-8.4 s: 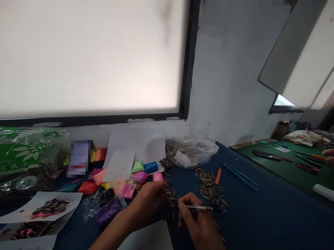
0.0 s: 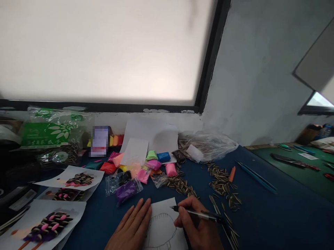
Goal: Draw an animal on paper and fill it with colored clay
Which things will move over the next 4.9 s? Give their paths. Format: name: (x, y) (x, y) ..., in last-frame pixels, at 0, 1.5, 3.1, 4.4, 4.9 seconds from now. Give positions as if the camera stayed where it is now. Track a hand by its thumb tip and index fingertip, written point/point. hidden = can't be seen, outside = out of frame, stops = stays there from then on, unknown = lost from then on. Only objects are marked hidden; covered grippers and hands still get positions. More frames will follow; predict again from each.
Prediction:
black and clear pen: (197, 213) (180, 225) (178, 226) (183, 224) (181, 224)
right hand: (177, 203)/(176, 213) (160, 218)/(162, 227) (161, 221)/(161, 228) (163, 218)/(164, 228) (162, 217)/(163, 227)

